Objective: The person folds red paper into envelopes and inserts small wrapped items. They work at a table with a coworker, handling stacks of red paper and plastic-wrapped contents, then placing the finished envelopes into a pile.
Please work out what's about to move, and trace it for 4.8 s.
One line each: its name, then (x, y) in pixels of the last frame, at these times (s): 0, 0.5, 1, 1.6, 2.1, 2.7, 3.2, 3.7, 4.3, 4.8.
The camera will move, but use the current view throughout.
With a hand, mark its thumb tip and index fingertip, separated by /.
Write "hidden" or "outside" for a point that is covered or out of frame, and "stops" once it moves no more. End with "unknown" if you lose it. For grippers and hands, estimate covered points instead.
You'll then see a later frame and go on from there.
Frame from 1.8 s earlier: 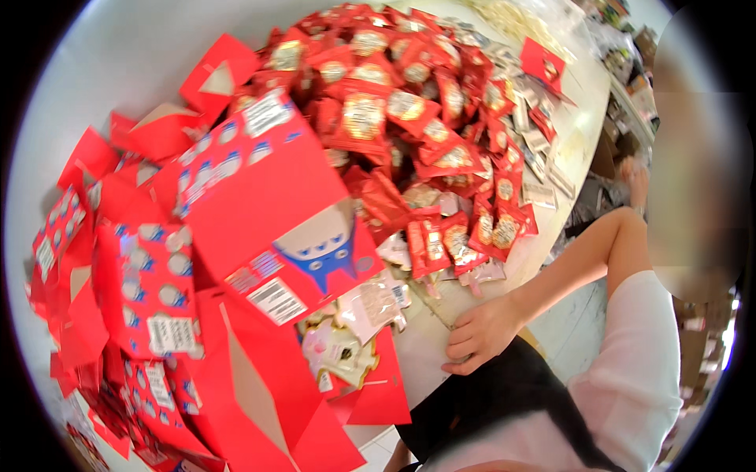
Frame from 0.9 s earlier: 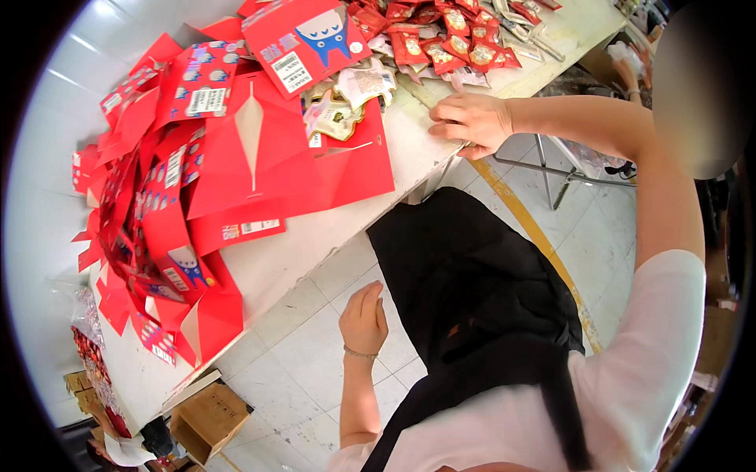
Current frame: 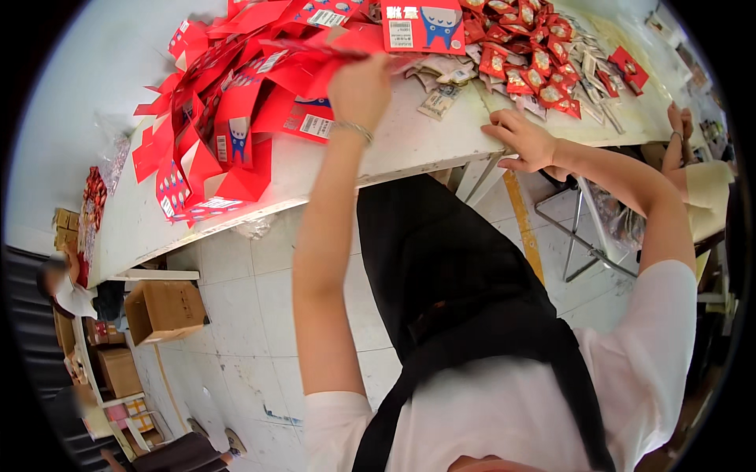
red paper gift envelope: (317, 57) (330, 63) (352, 72) stops
pile of red snack packets: (520, 45) (520, 45) (520, 45) (520, 45) (520, 45) (520, 45) (502, 36) (483, 44) (484, 42) (473, 51)
pile of beige nougat packets: (591, 77) (591, 77) (591, 77) (591, 77) (591, 77) (591, 77) (572, 55) (561, 73) (556, 88) (558, 66)
left hand: (389, 78)/(385, 72) (310, 57)/(307, 48) (309, 225)/(293, 204) (375, 281)/(374, 283) (325, 298)/(325, 294) (599, 158)/(603, 150) (591, 141)/(597, 132) (576, 140)/(587, 127) (563, 145)/(574, 132) (560, 131)/(569, 131)
right hand: (502, 163)/(484, 130) (495, 166)/(484, 133) (512, 129)/(512, 103) (557, 110)/(576, 97) (642, 123)/(633, 121) (606, 60)/(603, 63) (571, 19)/(560, 19) (549, 24)/(544, 27) (535, 23)/(539, 28) (573, 19)/(578, 20)

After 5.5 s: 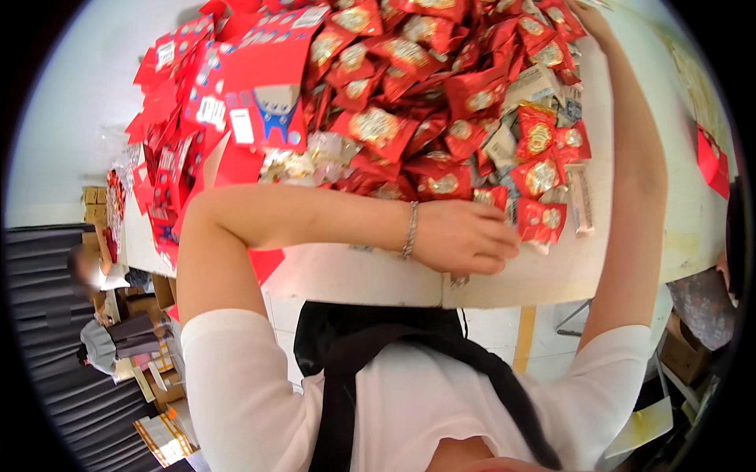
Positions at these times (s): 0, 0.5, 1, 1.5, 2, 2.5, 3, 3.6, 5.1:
red paper gift envelope: (234, 249) (234, 249) (262, 248) (260, 246) (238, 234) (230, 234) (275, 268) (268, 274) (298, 258)
red gift envelope filled with sweets: (712, 162) (712, 162) (712, 162) (712, 162) (701, 164) (677, 183) (687, 227) stops
pile of beige nougat packets: (549, 112) (540, 149) stops
left hand: (481, 264)/(497, 261) (223, 270)/(218, 256) (249, 284)/(244, 250) (272, 300)/(270, 258) (221, 279)/(216, 242) (219, 290)/(215, 247) (276, 319)/(282, 306) (272, 328)/(274, 312) (293, 323)/(285, 300)
right hand: outside/(567, 5) (498, 286)/(542, 233) (458, 238)/(474, 198) (411, 263)/(403, 252) (689, 167)/(709, 162) (663, 190)/(681, 179) (530, 260)/(539, 241) (327, 242)/(302, 211) (567, 202)/(586, 191)

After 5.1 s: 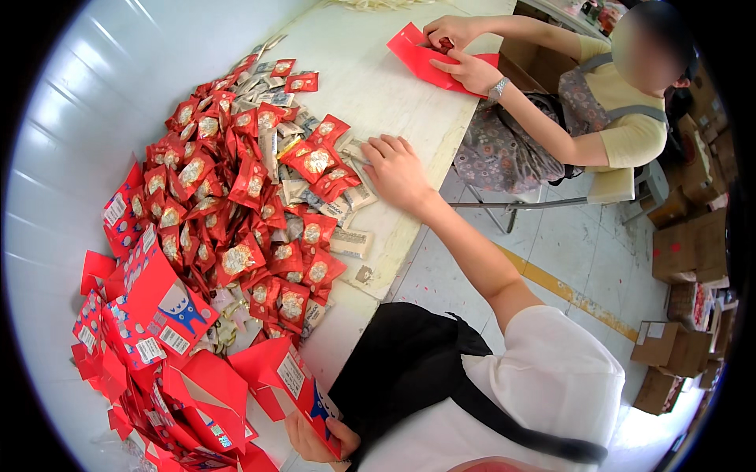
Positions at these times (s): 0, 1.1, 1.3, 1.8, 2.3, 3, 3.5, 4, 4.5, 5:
red paper gift envelope: (283, 383) (274, 399) (275, 407) (286, 427) (301, 422) (306, 400) (311, 391) (309, 385) (310, 384) (316, 395)
small bunch of beige nougat packets: (358, 155) (358, 155) (358, 155) (358, 155) (358, 155) (353, 162) (318, 266) (282, 411) (310, 401) (326, 394)
left hand: (325, 421)/(301, 410) (320, 418)/(300, 407) (318, 419)/(299, 408) (333, 449)/(316, 439) (343, 449)/(332, 439) (353, 432)/(342, 420) (356, 417)/(349, 398) (361, 412)/(357, 394) (360, 416)/(359, 402) (360, 426)/(358, 413)
right hand: (369, 167)/(368, 147) (313, 216)/(301, 200) (266, 291)/(250, 284) (253, 282)/(243, 279) (358, 170)/(360, 154) (355, 173)/(352, 140) (388, 141)/(372, 125) (297, 402)/(277, 392) (329, 398)/(313, 391) (321, 355)/(307, 355)

